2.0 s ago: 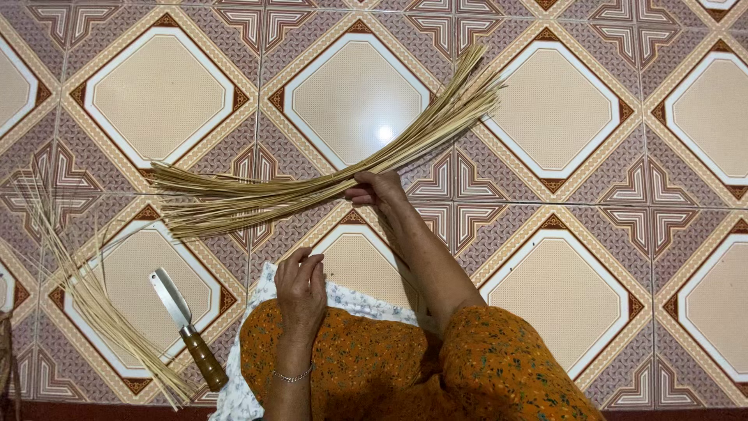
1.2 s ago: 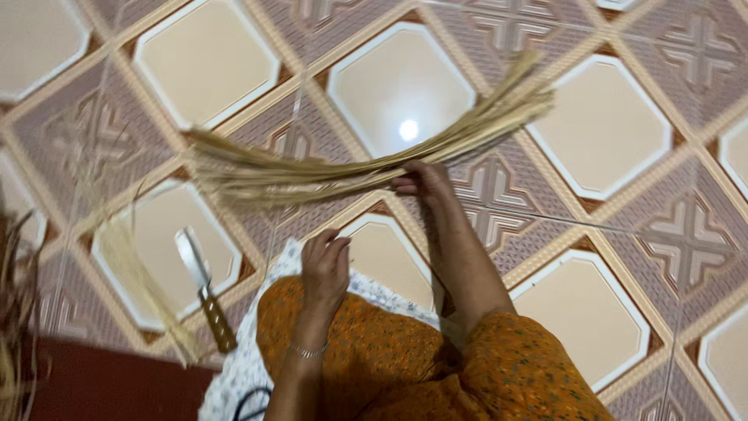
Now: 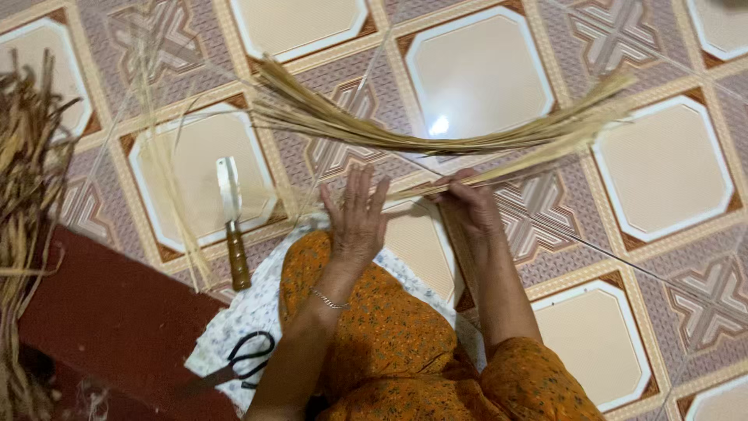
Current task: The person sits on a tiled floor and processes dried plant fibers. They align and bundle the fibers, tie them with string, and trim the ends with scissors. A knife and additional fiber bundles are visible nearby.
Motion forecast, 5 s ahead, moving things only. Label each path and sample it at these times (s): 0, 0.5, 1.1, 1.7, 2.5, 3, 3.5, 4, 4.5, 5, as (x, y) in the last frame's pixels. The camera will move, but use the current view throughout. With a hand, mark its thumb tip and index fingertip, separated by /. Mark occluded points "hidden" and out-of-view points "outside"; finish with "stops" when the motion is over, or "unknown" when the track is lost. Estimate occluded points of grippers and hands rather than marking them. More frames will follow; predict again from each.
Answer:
large bundle of pale fiber strips: (438, 146) (426, 148) (422, 176) (440, 169) (354, 220) (288, 265) (290, 257) (306, 241) (302, 243) (309, 233)
left hand: (388, 215)/(383, 177) (378, 209)/(385, 200) (363, 197)/(381, 156) (382, 229)/(379, 216) (298, 289)/(284, 235) (269, 313)/(260, 298) (291, 308)/(255, 306) (282, 304)/(288, 294) (283, 295)/(291, 291) (298, 289)/(294, 270)
right hand: (451, 185)/(458, 181) (450, 192)/(451, 188) (424, 210)/(424, 162) (435, 175)/(436, 167) (348, 223)/(333, 229) (305, 314)/(295, 293) (293, 222)/(300, 212) (301, 227)/(303, 215) (299, 216)/(303, 208) (306, 212)/(312, 203)

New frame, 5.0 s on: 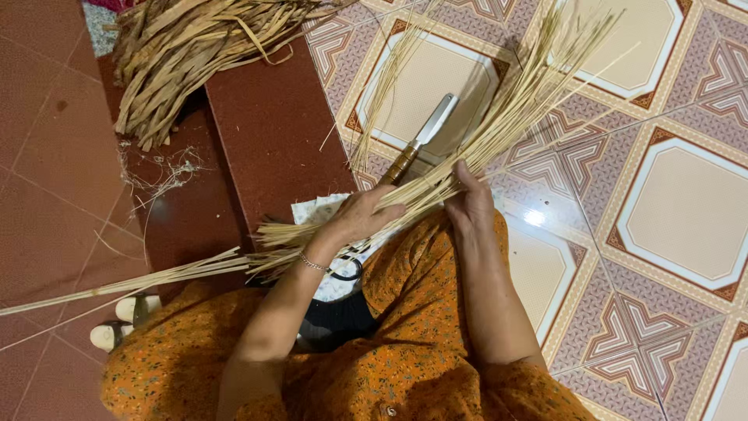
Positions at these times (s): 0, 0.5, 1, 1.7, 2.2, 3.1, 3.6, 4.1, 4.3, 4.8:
large bundle of pale fiber strips: (444, 179) (447, 176) (466, 183) (272, 71) (195, 100) (244, 141) (236, 133) (239, 142) (240, 149) (231, 149)
single long fiber strip: hidden hidden hidden hidden hidden (323, 250) (328, 268) (388, 276) (446, 290) (556, 271)
small tuft of fiber shavings: hidden hidden hidden hidden hidden (334, 310) (360, 304) hidden hidden hidden
left hand: (404, 210)/(402, 196) (355, 253)/(352, 188) (351, 203)/(360, 194) (315, 165)/(314, 165) (283, 165)/(293, 171) (306, 186)/(312, 192) (297, 183)/(311, 191) (294, 183)/(311, 192) (292, 183)/(309, 192) (285, 188)/(296, 192)
right hand: (459, 162)/(461, 161) (487, 149)/(475, 143) (536, 149)/(525, 145) unknown

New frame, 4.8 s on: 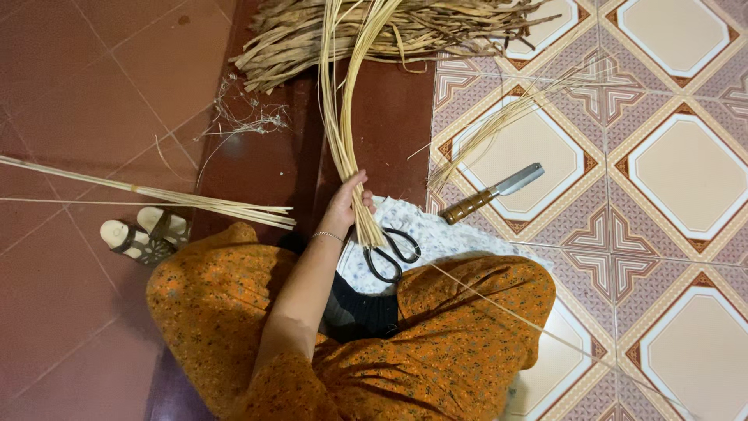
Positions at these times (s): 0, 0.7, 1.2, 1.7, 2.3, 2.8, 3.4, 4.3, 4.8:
large bundle of pale fiber strips: (337, 117) (342, 114) (343, 120) (340, 111) (340, 127) (338, 128) (339, 120) (332, 117) (323, 106)
single long fiber strip: (561, 341) hidden hidden (383, 84) (367, 99) (367, 100) (384, 94) (351, 83) (339, 88)
left hand: (363, 171)/(365, 179) (368, 179)/(362, 184) (366, 186)/(369, 189) (366, 179)/(371, 184) (368, 176)/(377, 178) (367, 175)/(369, 178) (371, 176)/(373, 178) (362, 160)/(356, 167) (353, 143)/(351, 148)
right hand: (520, 403)/(523, 386) (644, 299)/(677, 285) (425, 140)/(429, 116) (380, 180)/(379, 167) (373, 182)/(372, 177) (380, 177)/(379, 178) (380, 148)/(375, 152) (371, 204)/(374, 213) (445, 259)/(434, 270)

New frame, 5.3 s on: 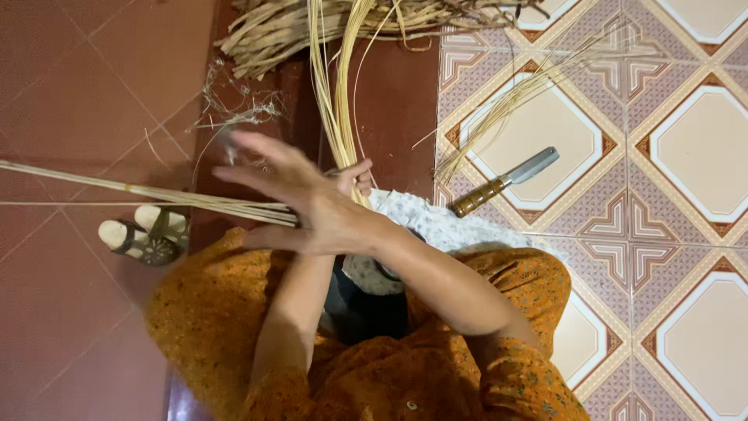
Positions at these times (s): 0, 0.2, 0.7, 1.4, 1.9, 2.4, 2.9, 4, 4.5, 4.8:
large bundle of pale fiber strips: (335, 111) (333, 118) (335, 115) (374, 92) (504, 118) (592, 136) (633, 210) (639, 216) (664, 195) (664, 195)
single long fiber strip: (356, 76) (353, 83) (364, 99) (381, 119) hidden hidden hidden hidden hidden hidden
small tuft of fiber shavings: (230, 150) (298, 167) (298, 167) (298, 167) hidden hidden hidden hidden hidden hidden
left hand: (365, 167)/(362, 170) (363, 159)/(361, 164) (368, 165)/(371, 165) (383, 184)/(383, 188) (417, 218)/(411, 196) (432, 230)/(425, 212) (477, 215)/(481, 202) (432, 223)/(431, 213) (381, 200)/(379, 199) (388, 195)/(382, 195)
right hand: (261, 221)/(244, 166) (366, 194)/(365, 174) (390, 215)/(386, 214) (398, 178)/(396, 174) (478, 124)/(474, 122) (583, 122)/(577, 110) (627, 197)/(619, 200) (623, 200)/(643, 203) (539, 141)/(542, 137) (486, 149)/(491, 148)

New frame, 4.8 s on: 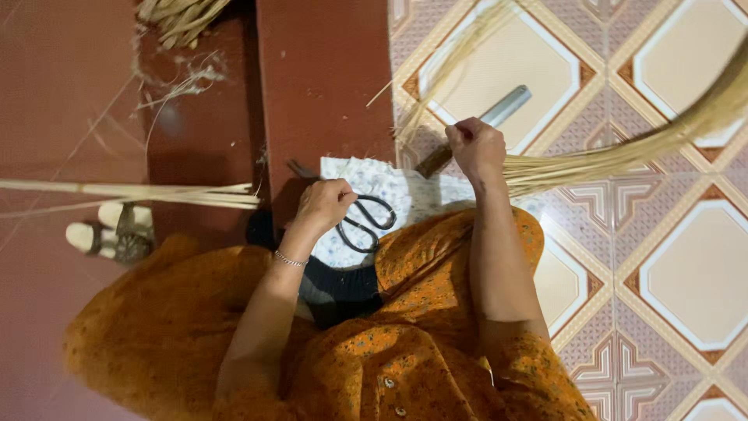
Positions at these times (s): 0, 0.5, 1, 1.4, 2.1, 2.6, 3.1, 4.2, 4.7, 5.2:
small bundle of thin fiber strips: (462, 49) (462, 49) (471, 51) (472, 54) (508, 68) (498, 72) (513, 83) (510, 130) (545, 125) (542, 144)
thin fiber tying string: (158, 111) (158, 111) (158, 111) (158, 111) (158, 111) (158, 111) (158, 111) (158, 111) (158, 111) (177, 130)
left hand: (354, 194)/(349, 194) (425, 133)/(397, 91) (411, 130)/(404, 117) (415, 134)/(416, 133) (406, 183)/(411, 175) (415, 168)/(420, 174) (368, 130)/(404, 129) (392, 159)/(394, 154) (210, 138)/(208, 127) (206, 146)/(195, 132)
right hand: (453, 129)/(459, 127) (453, 130)/(461, 133) (460, 125)/(462, 128) (454, 128)/(455, 126) (441, 130)/(435, 127) (431, 140)/(425, 131) (432, 140)/(429, 136) (511, 117)/(504, 120) (514, 123)/(510, 128) (518, 126)/(514, 134)

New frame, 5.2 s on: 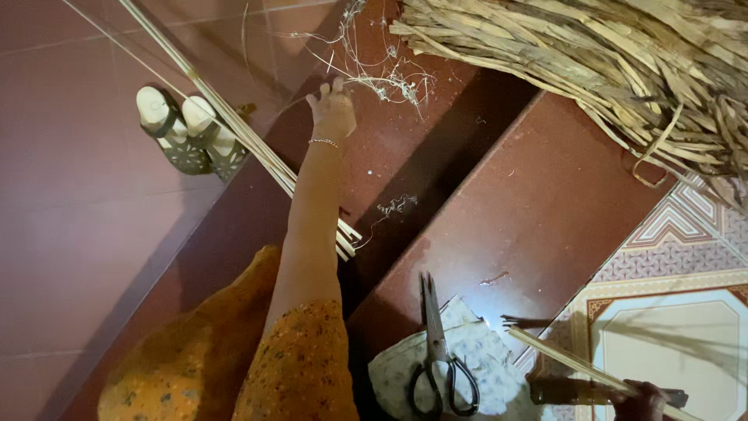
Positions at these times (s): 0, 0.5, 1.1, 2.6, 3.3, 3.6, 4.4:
small bundle of thin fiber strips: (643, 395) (635, 389) (633, 390) outside (631, 372) (628, 369) (646, 360)
thin fiber tying string: (333, 87) (347, 133) (348, 137) (566, 328) (593, 344) (600, 352) (587, 300)
left hand: (343, 119)/(343, 97) (341, 159)/(339, 150) (344, 147)/(339, 140) (530, 324)/(531, 317) (572, 336)/(573, 330) (592, 348)/(620, 347) (583, 307)/(581, 302)
right hand: (647, 377)/(635, 377) (643, 385)/(628, 382) (638, 386)/(626, 384) (602, 353)/(600, 332) (621, 376)/(607, 371) (624, 375)/(609, 369) (657, 359)/(638, 348)

